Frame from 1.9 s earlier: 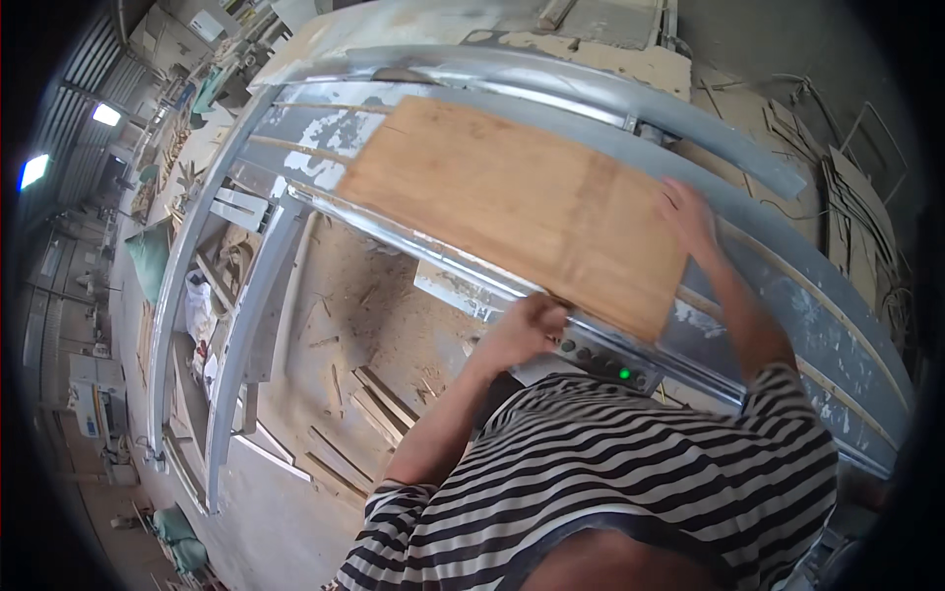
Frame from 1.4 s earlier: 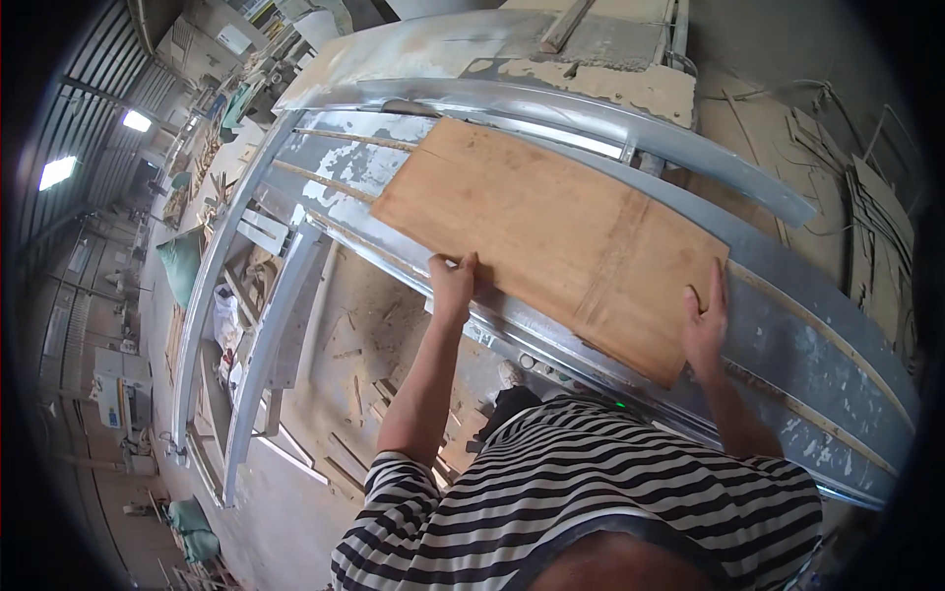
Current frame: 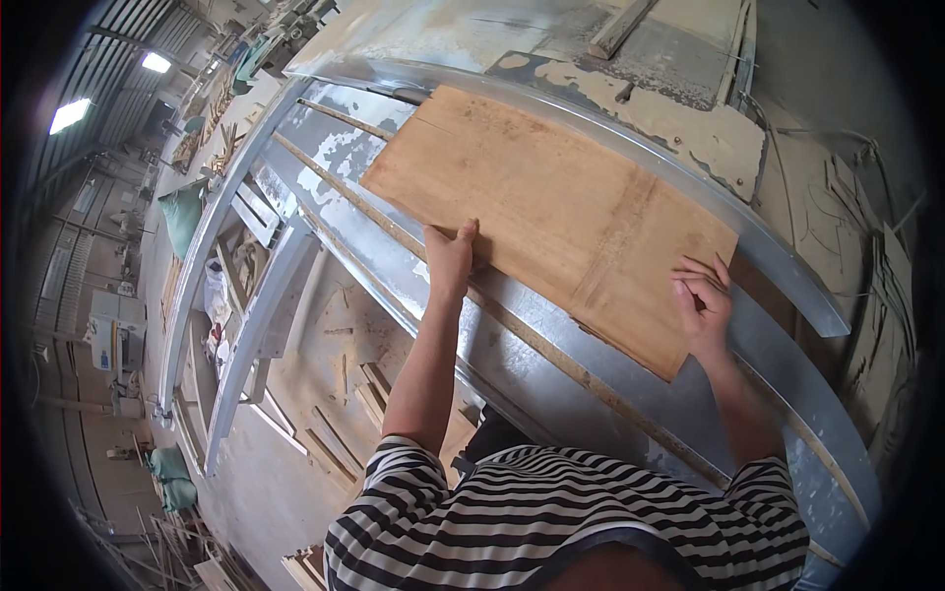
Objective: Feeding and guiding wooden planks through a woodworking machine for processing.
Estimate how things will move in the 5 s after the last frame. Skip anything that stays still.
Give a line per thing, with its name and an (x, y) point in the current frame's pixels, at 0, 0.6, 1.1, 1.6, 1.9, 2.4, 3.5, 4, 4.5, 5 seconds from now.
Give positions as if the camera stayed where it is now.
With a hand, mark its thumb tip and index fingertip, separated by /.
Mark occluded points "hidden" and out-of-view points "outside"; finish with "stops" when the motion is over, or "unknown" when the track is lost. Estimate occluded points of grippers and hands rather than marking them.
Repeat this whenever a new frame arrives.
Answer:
wide wooden board: (549, 219) (507, 190) (474, 169) (458, 158) (443, 149) (425, 138) (423, 130) (406, 126) (386, 126) (367, 121)
left hand: (474, 220)/(452, 227) (433, 190)/(422, 200) (563, 286)/(524, 236) (562, 274)/(537, 235) (536, 258)/(513, 218) (497, 233)/(479, 197) (506, 167)/(472, 141) (488, 156)/(456, 130) (475, 154)/(442, 128) (449, 140)/(420, 121)
right hand: (679, 281)/(678, 284) (616, 241)/(624, 252) (564, 209)/(577, 221) (534, 194)/(550, 209) (508, 181)/(526, 196) (472, 163)/(486, 174) (567, 116)/(529, 105) (535, 109)/(499, 94) (512, 118)/(481, 100) (485, 110)/(454, 92)

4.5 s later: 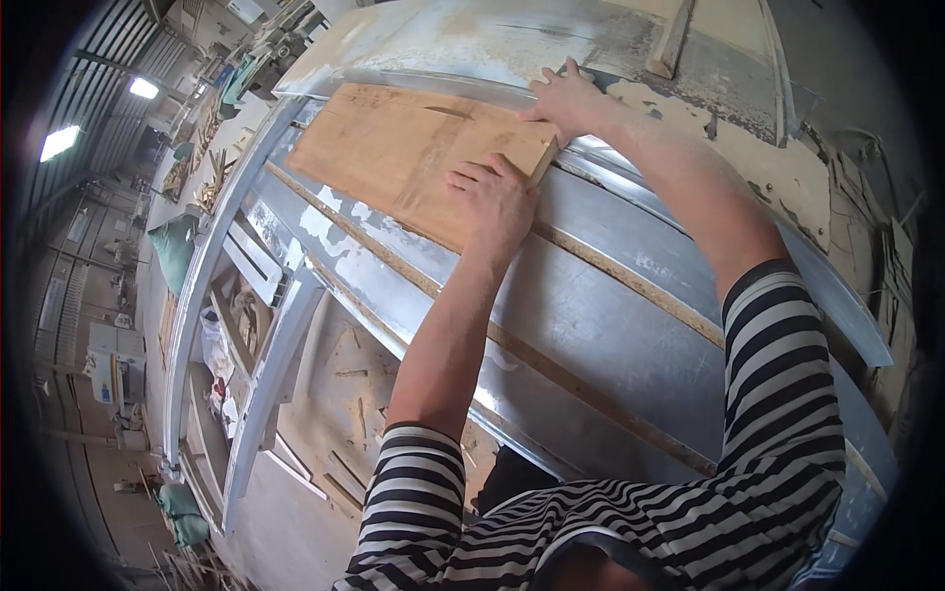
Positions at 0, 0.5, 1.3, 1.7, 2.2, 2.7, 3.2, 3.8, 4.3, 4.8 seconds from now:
wide wooden board: (418, 157) (389, 149) (367, 145) (338, 148) (295, 175) (279, 200) (296, 218) (484, 437) (481, 372) (491, 396)
narrow wooden strip: hidden hidden (402, 99) (356, 97) (341, 94) (331, 92) (314, 123) (404, 484) (435, 575) hidden
left hand: (527, 190)/(486, 157) (491, 171)/(453, 147) (466, 161)/(430, 138) (449, 173)/(431, 144) (381, 230)/(372, 198) (308, 242)/(291, 250) (324, 249)/(309, 259) (462, 496)/(457, 468) (439, 568)/(448, 565) (445, 409)/(445, 403)
right hand: (568, 145)/(527, 121) (533, 134)/(491, 110) (493, 118)/(460, 99) (433, 108)/(409, 94) (405, 85)/(393, 83) (388, 95)/(388, 79) (359, 127)/(369, 127) (549, 537)/(535, 496) (603, 388)/(593, 362) (627, 393)/(654, 343)

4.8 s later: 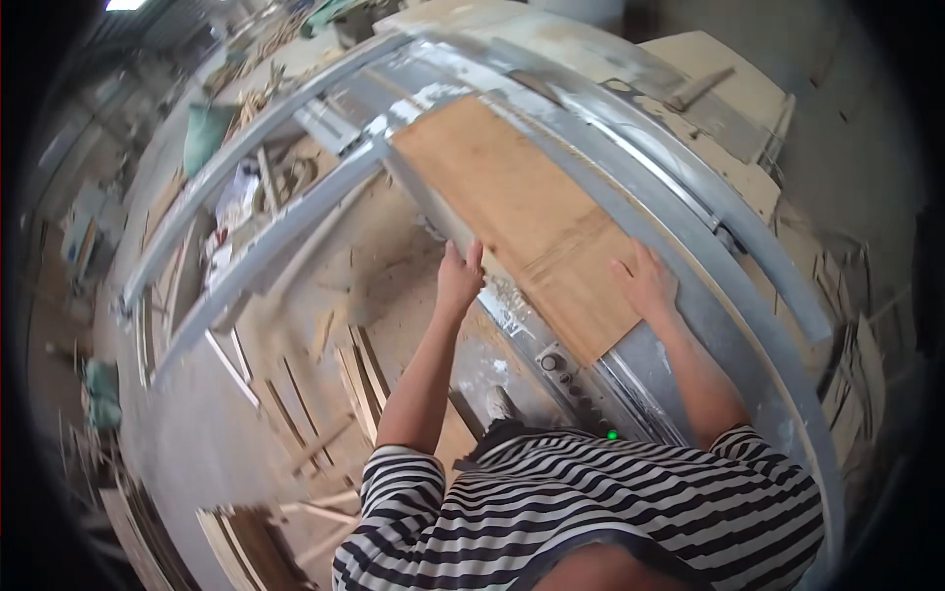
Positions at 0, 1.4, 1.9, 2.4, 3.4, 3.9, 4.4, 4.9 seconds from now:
wide wooden board: (524, 222) (669, 208) (669, 197) (649, 178) (595, 130) (580, 114) (559, 104) (543, 93)
left hand: (474, 241)/(468, 248) (639, 224)/(635, 235) (618, 217)/(601, 216) (599, 191)/(582, 191) (558, 154)/(546, 162) (620, 177)/(596, 172) (611, 161)/(581, 149) (586, 156)/(576, 148)
right hand: (614, 265)/(638, 239) (748, 269)/(747, 266) (713, 323)/(711, 307) (686, 292)/(684, 277) (619, 217)/(615, 203) (588, 191)/(586, 171) (558, 167)/(559, 151) (538, 158)/(538, 148)

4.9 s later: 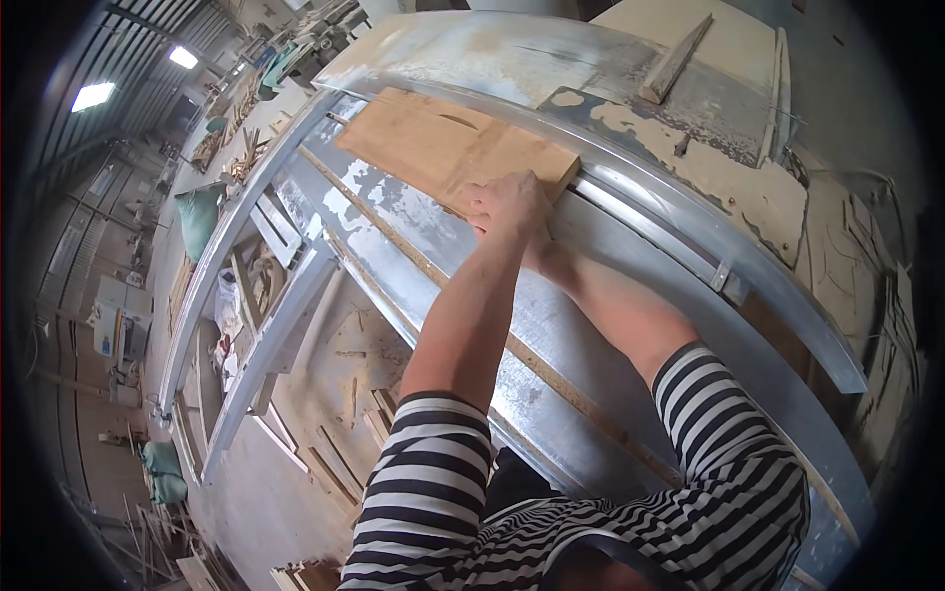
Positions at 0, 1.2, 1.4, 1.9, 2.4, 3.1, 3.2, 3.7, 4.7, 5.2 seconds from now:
wide wooden board: (455, 152) (446, 154) (442, 152) (422, 142) (405, 136) (393, 143) (395, 144) (328, 179) (409, 280) (442, 331)
narrow wooden strip: hidden hidden hidden hidden (429, 107) (389, 99) (381, 95) (368, 93) (397, 251) (418, 488)
left hand: (534, 212)/(522, 200) (529, 217)/(508, 180) (519, 210)/(499, 174) (490, 194)/(471, 162) (465, 178)/(448, 149) (454, 174)/(440, 153) (454, 178)/(441, 154) (309, 231)/(300, 227) (427, 355)/(395, 343) (431, 486)/(437, 478)
right hand: (475, 234)/(473, 221) (575, 170)/(537, 136) (564, 165)/(524, 133) (534, 149)/(499, 123) (508, 136)/(474, 114) (453, 115)/(430, 102) (441, 104)/(423, 92) (413, 115)/(417, 94) (476, 347)/(493, 326) (497, 431)/(495, 401)

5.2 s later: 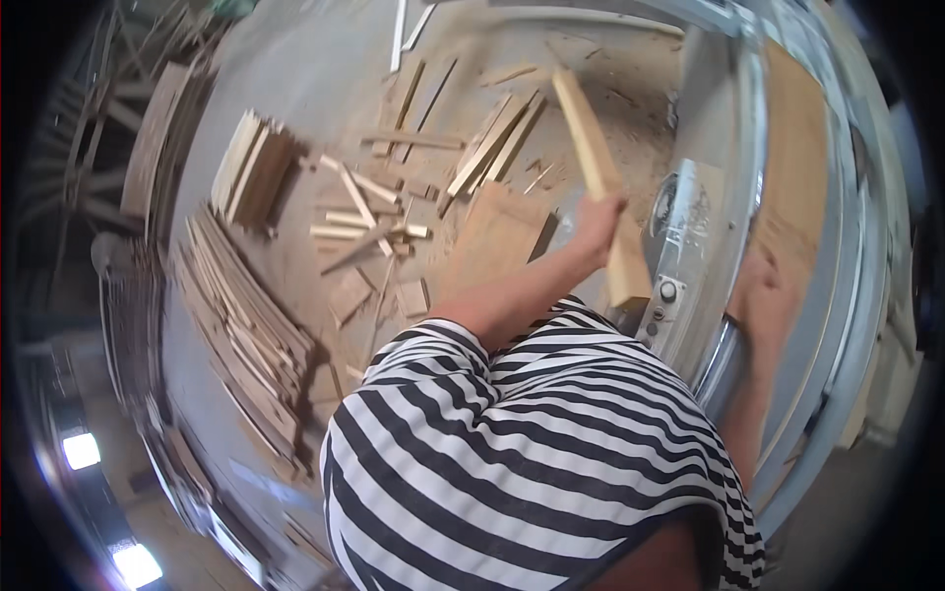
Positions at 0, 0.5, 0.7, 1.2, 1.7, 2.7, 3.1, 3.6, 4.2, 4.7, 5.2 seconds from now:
wide wooden board: (790, 185) (791, 199) (790, 207) (760, 170) (776, 192) (770, 256) (773, 296) (751, 261) stops
metal sliding saw table with outrigger frame: (812, 192) (812, 192) (812, 192) (812, 192) (812, 192) (812, 192) (812, 192) (795, 213) (797, 203) (806, 184) (802, 173)
left hand: (622, 200)/(620, 201) (432, 160)/(430, 163) (602, 149)/(602, 150) (724, 205)/(717, 201) (638, 220)/(669, 213) (705, 223)/(694, 228) (721, 316)/(707, 299) (757, 168)/(742, 192) (746, 168)/(741, 194) (746, 183)/(733, 205) (744, 168)/(726, 180)
right hand: (759, 262)/(770, 250) (790, 310)/(792, 324) (782, 303)/(786, 324) (744, 285)/(760, 296) (617, 303)/(672, 271) (690, 374)/(730, 371) (590, 566)/(588, 583) (550, 550)/(544, 546) (541, 554)/(534, 543) (528, 548)/(520, 552) (544, 570)/(535, 572)

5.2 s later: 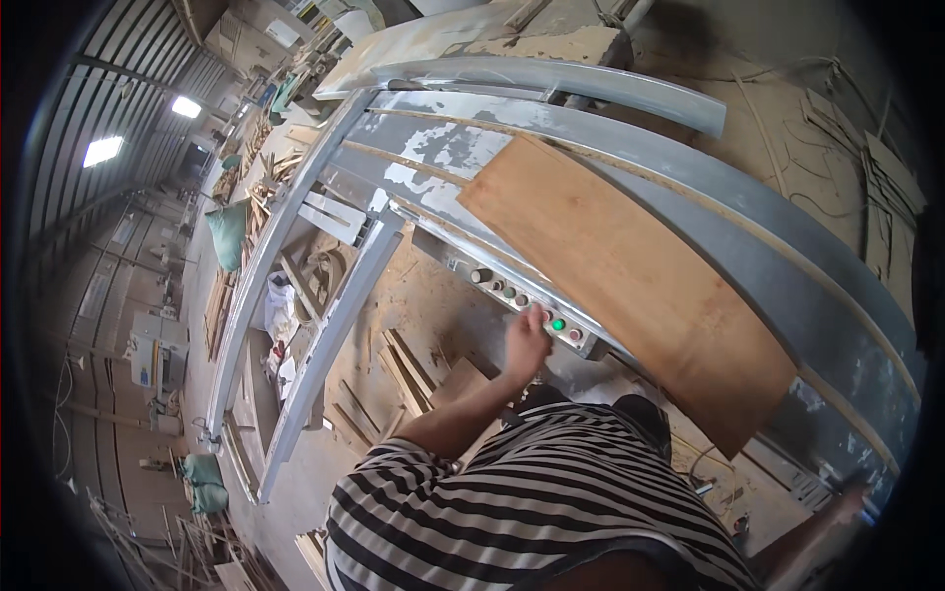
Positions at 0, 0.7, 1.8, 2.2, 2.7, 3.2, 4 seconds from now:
wide wooden board: (642, 273) (611, 215) (479, 103) (472, 106) (462, 110) (463, 127) (453, 118)
metal sliding saw table with outrigger frame: (554, 214) (570, 210) (511, 190) (519, 196) (509, 218) (486, 258) (458, 172)
left hand: (545, 296)/(556, 314) (388, 279)/(371, 277) (398, 288)/(381, 286) (395, 286)/(379, 284) (400, 283)/(378, 278) (395, 290)/(375, 282) (395, 154)/(392, 152)

